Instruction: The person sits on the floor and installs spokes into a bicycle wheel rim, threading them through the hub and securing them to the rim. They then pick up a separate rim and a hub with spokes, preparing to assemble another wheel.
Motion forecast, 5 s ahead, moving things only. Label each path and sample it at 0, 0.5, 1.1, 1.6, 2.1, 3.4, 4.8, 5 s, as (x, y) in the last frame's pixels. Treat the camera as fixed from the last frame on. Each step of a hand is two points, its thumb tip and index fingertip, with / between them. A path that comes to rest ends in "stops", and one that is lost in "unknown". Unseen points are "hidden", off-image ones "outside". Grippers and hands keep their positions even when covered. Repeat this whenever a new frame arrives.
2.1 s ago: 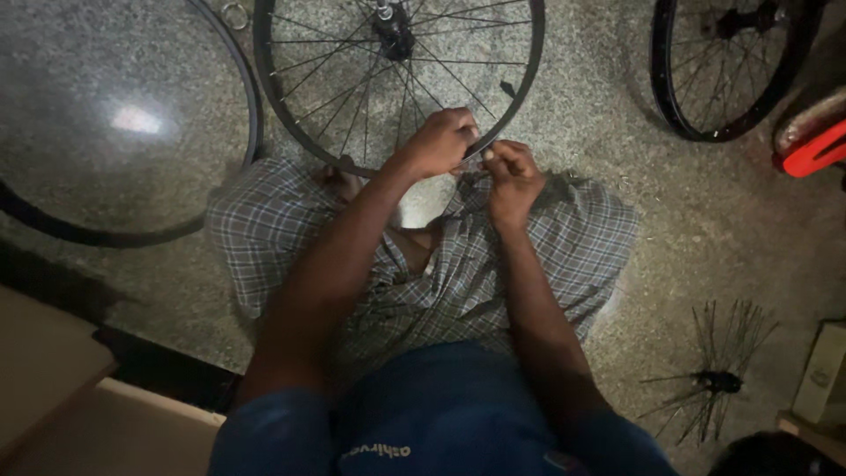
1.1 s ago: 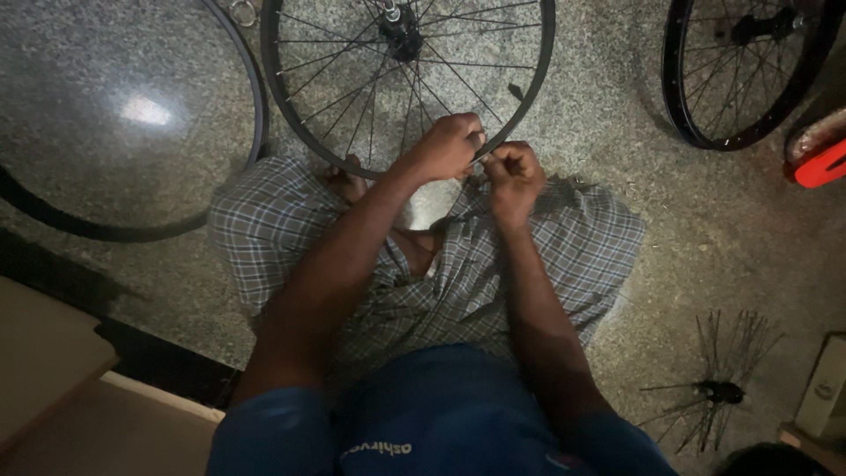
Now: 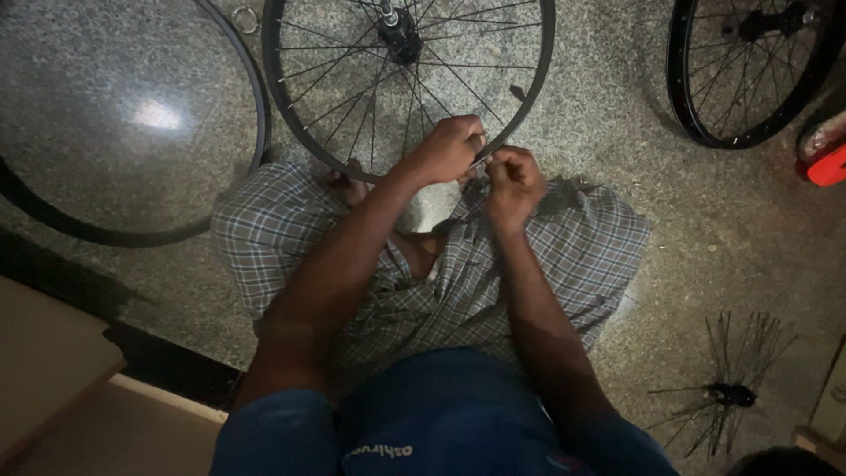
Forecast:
black spoked bicycle wheel: (404, 44) (407, 45) (409, 41) (410, 41) (411, 37) (410, 17) (397, 49) (402, 54)
left hand: (480, 136)/(480, 147) (483, 135)/(479, 147) (485, 136)/(477, 146) (489, 135)/(474, 145) (480, 136)/(471, 147) (456, 63)/(446, 68) (459, 103)/(457, 115) (463, 138)/(445, 132)
right hand: (494, 158)/(499, 156) (492, 161)/(499, 160) (489, 160)/(490, 156) (483, 162)/(490, 158) (480, 163)/(493, 151) (487, 94)/(491, 64) (521, 86)/(546, 62) (520, 88)/(548, 58)

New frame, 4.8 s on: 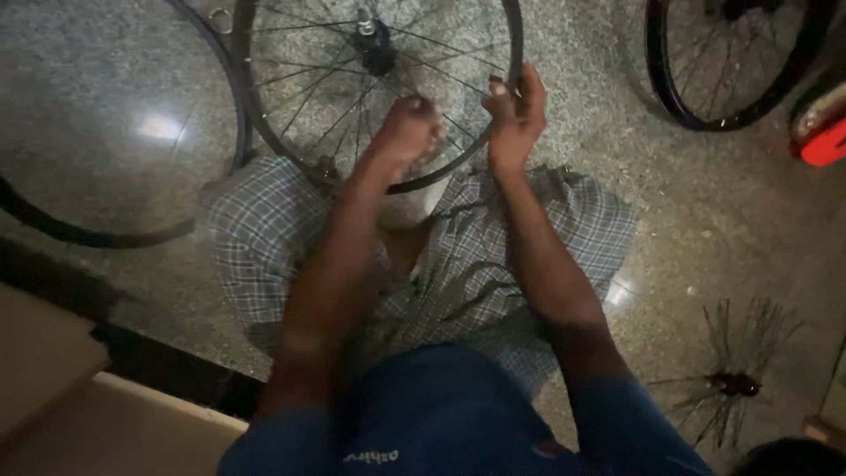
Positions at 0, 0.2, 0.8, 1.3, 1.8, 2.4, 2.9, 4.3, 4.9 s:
left hand: (440, 106)/(439, 119) (445, 141)/(427, 136) (447, 143)/(438, 135) (459, 143)/(446, 133) (459, 137)/(447, 127) (458, 133)/(445, 125) (453, 138)/(444, 125) (454, 143)/(433, 125) (454, 155)/(450, 155)
right hand: (501, 88)/(526, 64) (500, 90)/(527, 60) (571, 167)/(577, 167) (540, 155)/(542, 150) (527, 138)/(529, 137) (524, 144)/(521, 138) (481, 168)/(477, 162) (460, 173)/(474, 167) (458, 171)/(468, 168)

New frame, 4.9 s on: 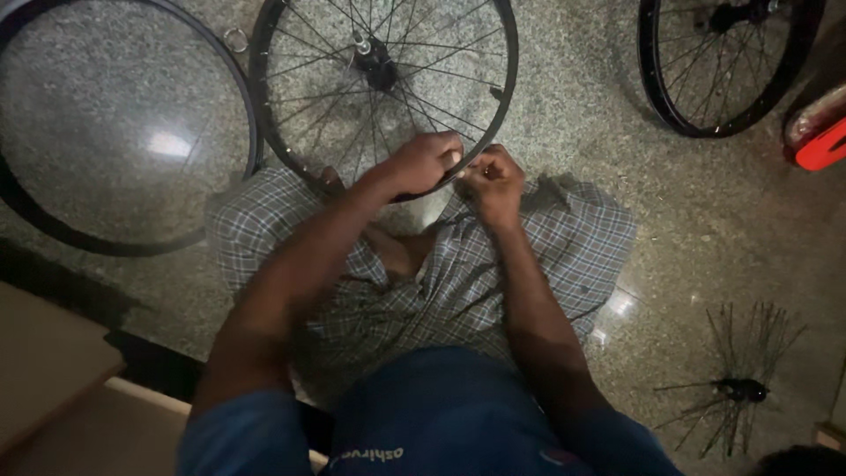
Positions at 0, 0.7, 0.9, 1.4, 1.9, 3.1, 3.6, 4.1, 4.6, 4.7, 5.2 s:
black spoked bicycle wheel: (381, 71) (376, 70) (375, 70) (375, 69) (376, 70) (371, 72) (370, 68) (377, 76) (407, 48) stops
left hand: (459, 156)/(455, 157) (461, 154)/(454, 156) (465, 146)/(453, 153) (458, 157)/(453, 159) (465, 149)/(449, 159) (442, 159)/(432, 160) (441, 154)/(444, 145) (454, 165)/(448, 166) (476, 137)/(468, 140) (476, 138)/(471, 146) (475, 146)/(475, 155)
right hand: (464, 173)/(473, 168) (465, 169)/(471, 164) (465, 169)/(470, 163) (462, 175)/(473, 166) (464, 173)/(471, 165) (449, 182)/(454, 179) (427, 209)/(425, 204) (513, 167)/(507, 160) (492, 172)/(489, 165) (491, 174)/(486, 166) (489, 169)/(493, 163)

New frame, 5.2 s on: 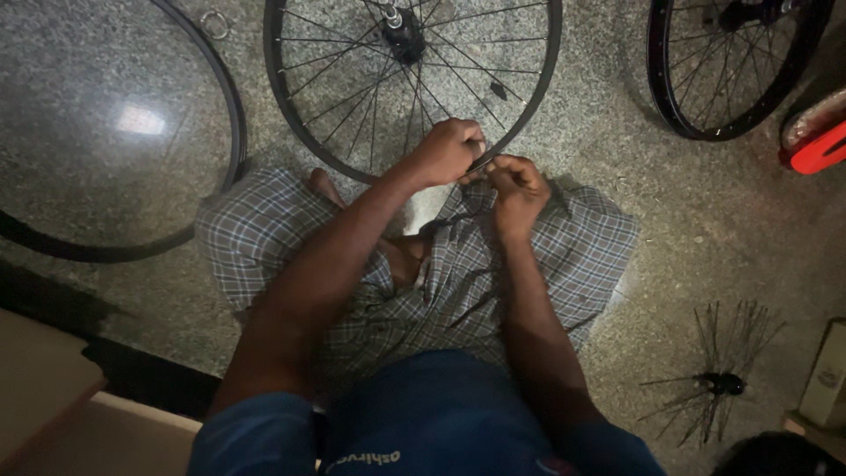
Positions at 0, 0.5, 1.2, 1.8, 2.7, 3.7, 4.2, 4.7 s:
right hand: (494, 168)/(499, 162) (491, 165)/(496, 164) (492, 161)/(502, 159) (485, 165)/(490, 163) (488, 163)/(493, 157) (489, 163)/(492, 158) (486, 161)/(490, 157) (546, 147)/(547, 147)

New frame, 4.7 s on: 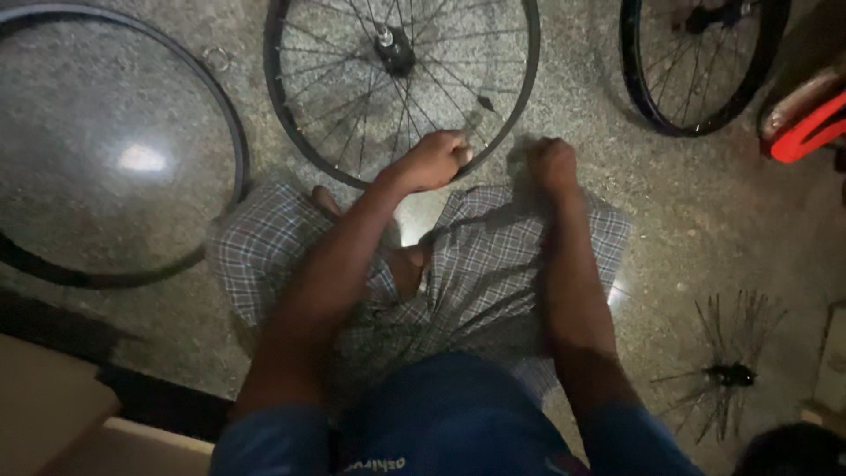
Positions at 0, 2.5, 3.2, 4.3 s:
black spoked bicycle wheel: (398, 54) outside (734, 29) (734, 29)
bare black bicycle rim: (103, 144) (103, 144) (66, 175) (371, 39)
left hand: (469, 153)/(463, 157) (182, 96)/(149, 91) (103, 101)/(78, 95) (217, 2)/outside
right hand: (531, 150)/(532, 151) outside (626, 161)/(630, 152) (532, 175)/(554, 156)

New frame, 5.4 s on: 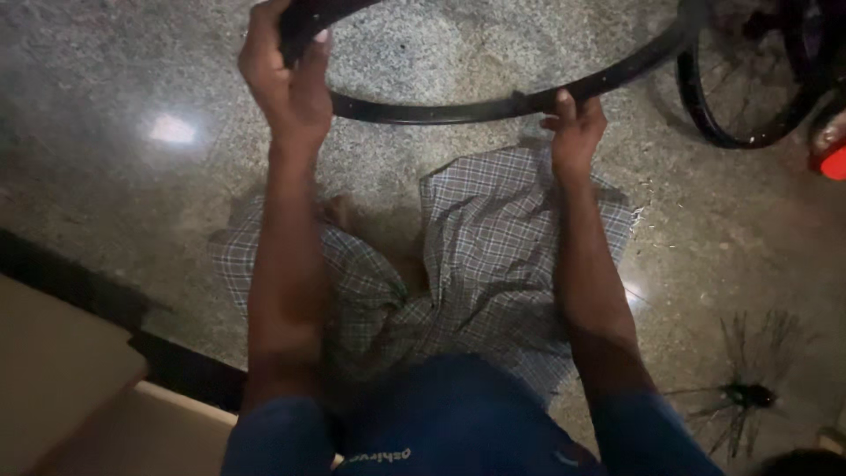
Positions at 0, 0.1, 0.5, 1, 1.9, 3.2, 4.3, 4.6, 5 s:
bare black bicycle rim: (489, 33) (494, 25) (539, 56) (486, 14) (428, 36) (529, 114) stops
black hub with loose spokes: (749, 395) (749, 395) (749, 395) (749, 395) (749, 395) (749, 395) (749, 395) (749, 395) (660, 356)
left hand: (320, 27)/outside (331, 32)/(311, 1) (379, 56)/(368, 31) outside (306, 56)/(287, 46) (357, 170)/(352, 153) (631, 304)/(646, 274) (616, 314)/(631, 286) (599, 321)/(613, 292)
right hand: (567, 87)/(568, 84) (563, 84)/(561, 85) (563, 85)/(560, 86) (538, 90)/(536, 98) (485, 179)/(489, 162) (425, 217)/(420, 209) (617, 302)/(656, 300) (613, 328)/(650, 336) (627, 376)/(678, 385)

